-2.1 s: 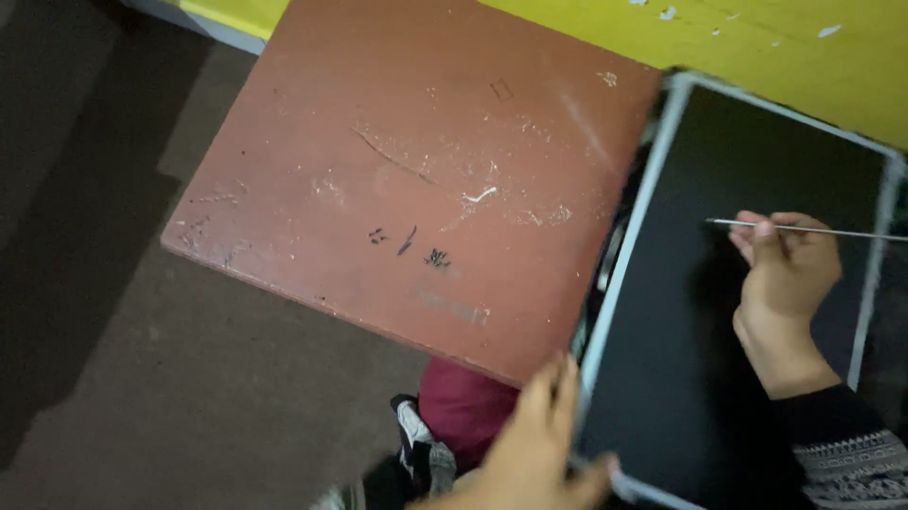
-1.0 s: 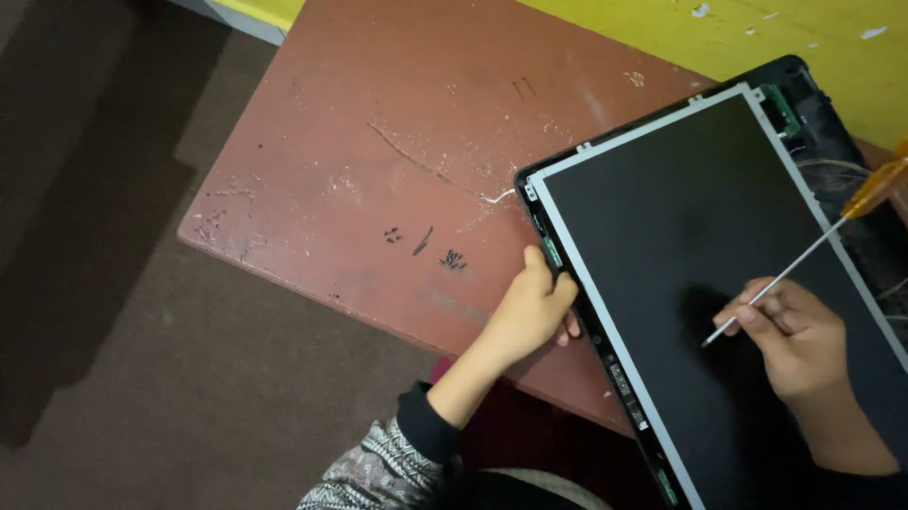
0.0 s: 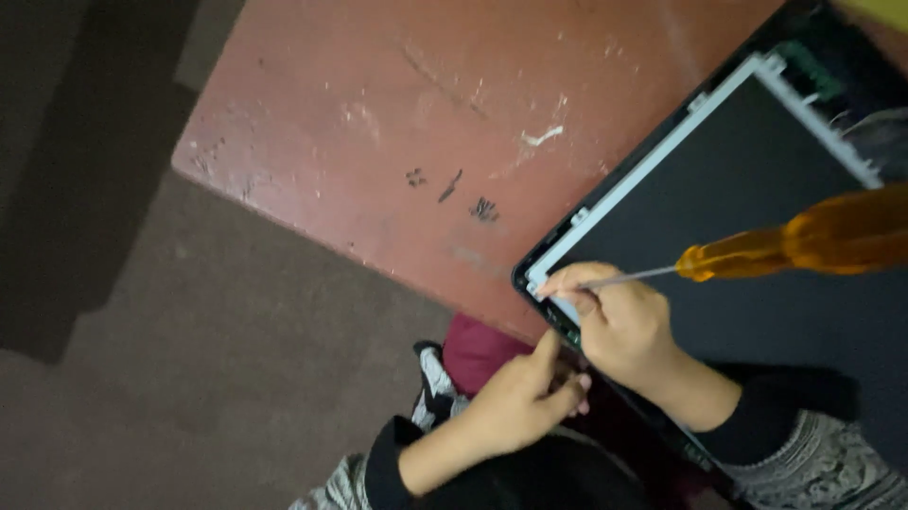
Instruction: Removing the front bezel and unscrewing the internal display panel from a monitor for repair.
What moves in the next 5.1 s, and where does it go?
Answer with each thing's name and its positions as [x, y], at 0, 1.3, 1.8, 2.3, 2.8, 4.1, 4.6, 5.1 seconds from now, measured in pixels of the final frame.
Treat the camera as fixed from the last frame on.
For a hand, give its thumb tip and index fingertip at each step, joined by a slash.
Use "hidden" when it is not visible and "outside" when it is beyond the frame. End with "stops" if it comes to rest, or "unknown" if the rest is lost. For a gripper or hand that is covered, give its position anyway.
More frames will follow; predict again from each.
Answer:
long screwdriver with orange handle: [724, 261] [642, 321] [600, 297] [653, 283] [699, 242] [770, 302] [888, 238] [813, 197]
left hand: [584, 381]/[579, 351] [674, 381]/[695, 323] [594, 338]/[603, 310] [609, 365]/[573, 301] [535, 306]/[527, 287] [532, 276]/[536, 286] [539, 279]/[558, 280] [397, 193]/[390, 194]
right hand: [579, 284]/[559, 286] [559, 323]/[557, 327] [556, 321]/[540, 302] [567, 303]/[544, 296] [559, 288]/[551, 287] [574, 286]/[570, 286] [646, 225]/[653, 225] [661, 214]/[674, 204]

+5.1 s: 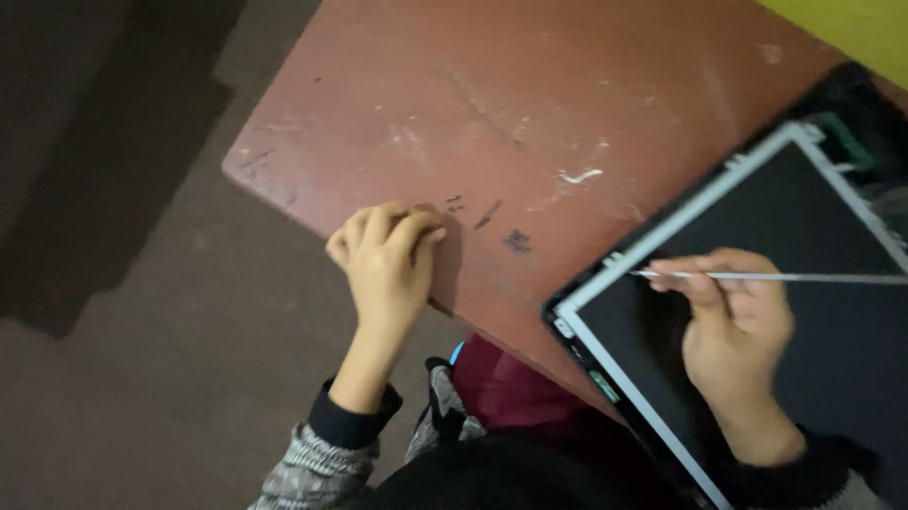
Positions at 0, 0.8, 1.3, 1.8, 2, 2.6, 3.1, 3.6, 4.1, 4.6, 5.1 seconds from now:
opened monitor with black display panel: [823, 326] [823, 326] [803, 344] [769, 369] stops
long screwdriver with orange handle: [844, 278] [805, 265] [828, 279] [740, 253] [716, 286] [698, 381] [728, 343] [725, 314] [669, 368] [790, 262] [829, 274]
left hand: [436, 225]/[429, 226] [424, 227]/[426, 215] [586, 336]/[570, 274] [576, 333]/[577, 285] [659, 331]/[702, 300] [701, 370]/[677, 328] [678, 336]/[707, 333] [679, 358]/[658, 311] [656, 326]/[636, 334] [583, 308]/[573, 293] [581, 300]/[570, 296]
right hand: [692, 274]/[705, 266] [673, 270]/[676, 271] [645, 262]/[639, 263] [607, 301]/[586, 291] [604, 304]/[594, 301] [607, 312]/[587, 303] [609, 325]/[611, 325] [610, 315]/[603, 299] [598, 309]/[594, 293] [603, 292]/[600, 287] [614, 292]/[616, 287]

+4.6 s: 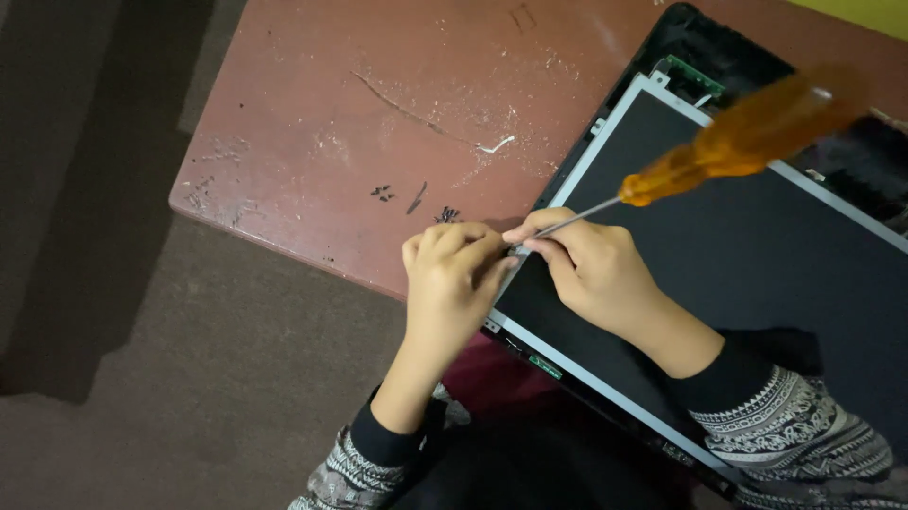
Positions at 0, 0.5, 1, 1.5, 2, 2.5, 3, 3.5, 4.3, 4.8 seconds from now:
opened monitor with black display panel: [738, 288] [738, 288] [738, 288] [738, 288] [738, 288] [738, 288] [743, 309] [755, 305] [739, 300] [739, 300]
long screwdriver with orange handle: [674, 173] [706, 175] [648, 188] [702, 200] [679, 191] [726, 183] [823, 105] [707, 232] [590, 252] [613, 276]
left hand: [514, 260]/[502, 248] [515, 254]/[503, 252] [498, 317]/[488, 328] [361, 213]/[357, 211] [365, 196]/[373, 192] [376, 213]/[376, 190] [543, 402]/[517, 321] [517, 370]/[466, 304] [555, 286]/[580, 179] [609, 285]/[579, 239]
right hand: [522, 239]/[516, 234] [532, 237]/[529, 231] [518, 299]/[513, 295] [573, 237]/[583, 231] [569, 237]/[575, 229] [590, 231]/[599, 226] [678, 131]/[698, 126] [553, 259]/[543, 261] [533, 281]/[499, 283] [655, 315]/[611, 282]

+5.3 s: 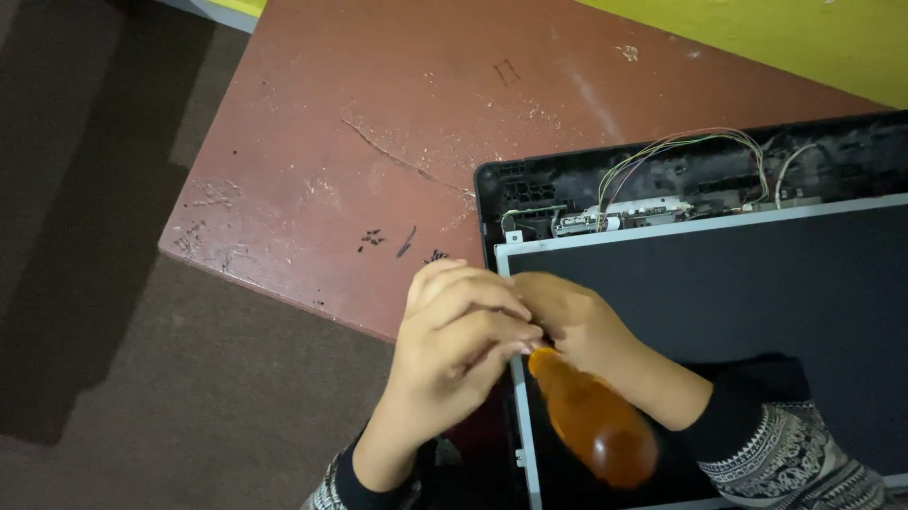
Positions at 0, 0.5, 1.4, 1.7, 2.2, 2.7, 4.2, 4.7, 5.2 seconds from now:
opened monitor with black display panel: [724, 340] [724, 340] [724, 340] [724, 340] [724, 340] [724, 340] [701, 316] [726, 308] [727, 316]
long screwdriver with orange handle: [560, 382] [581, 292] [637, 294] [656, 278] [710, 196] [703, 192] [665, 156] [671, 283] [674, 285]
left hand: [532, 331]/[530, 335] [488, 315]/[465, 288] [491, 308]/[481, 302] [491, 298]/[484, 297] [485, 299]/[483, 304] [355, 257]/[337, 259] [592, 457]/[614, 433] [614, 478]/[626, 456] [603, 488]/[623, 467]
right hand: [507, 336]/[496, 311] [502, 327]/[494, 311] [528, 298]/[504, 270] [531, 289]/[517, 287] [597, 221]/[610, 213] [605, 217]/[617, 207] [579, 202]/[583, 202] [552, 280]/[545, 286] [551, 284]/[542, 290]

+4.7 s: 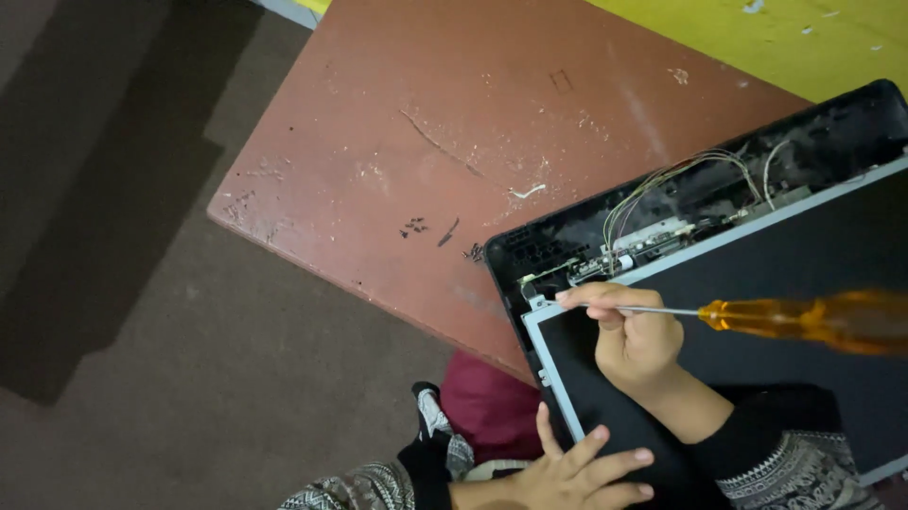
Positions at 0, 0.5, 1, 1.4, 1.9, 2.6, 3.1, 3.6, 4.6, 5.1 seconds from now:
opened monitor with black display panel: [759, 347] [763, 355] [731, 333] stops
long screwdriver with orange handle: [731, 316] [734, 318] [644, 265] [570, 295] [642, 261] [631, 270] [663, 307] [675, 333] [711, 228] [681, 234]
left hand: [636, 505]/[653, 484] outside/[649, 494] [555, 334]/[555, 258] [622, 306]/[580, 299] [591, 317]/[605, 289] [552, 330]/[530, 285] [525, 318]/[524, 309] [535, 312]/[527, 311] [381, 247]/[376, 244] [363, 221]/[385, 211]
right hand: [605, 301]/[599, 305] [604, 304]/[597, 309] [569, 309]/[553, 300] [563, 309]/[561, 313] [568, 312]/[554, 296] [554, 323]/[529, 292] [564, 325]/[550, 287] [571, 322]/[556, 291] [644, 233]/[667, 220] [644, 227]/[644, 242]

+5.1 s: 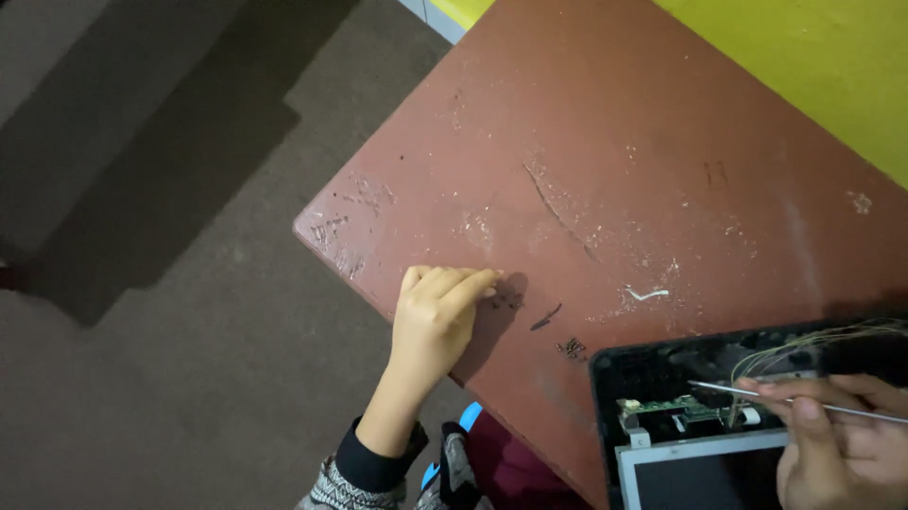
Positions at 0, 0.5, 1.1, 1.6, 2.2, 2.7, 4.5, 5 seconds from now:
opened monitor with black display panel: [773, 453] [773, 453] [773, 453] [773, 453] [773, 453] [794, 463] outside outside
long screwdriver with orange handle: [851, 412] [838, 405] [839, 396] [849, 398] hidden hidden outside outside
left hand: [468, 281]/[498, 279] [471, 277]/[501, 271] [468, 283]/[497, 264] [471, 282]/[507, 267] [455, 272]/[462, 248] [720, 380]/[709, 357] unknown
right hand: [802, 385]/[790, 396] [805, 390]/[784, 388] [812, 379]/[838, 364] [813, 381]/[837, 365] outside outside outside outside

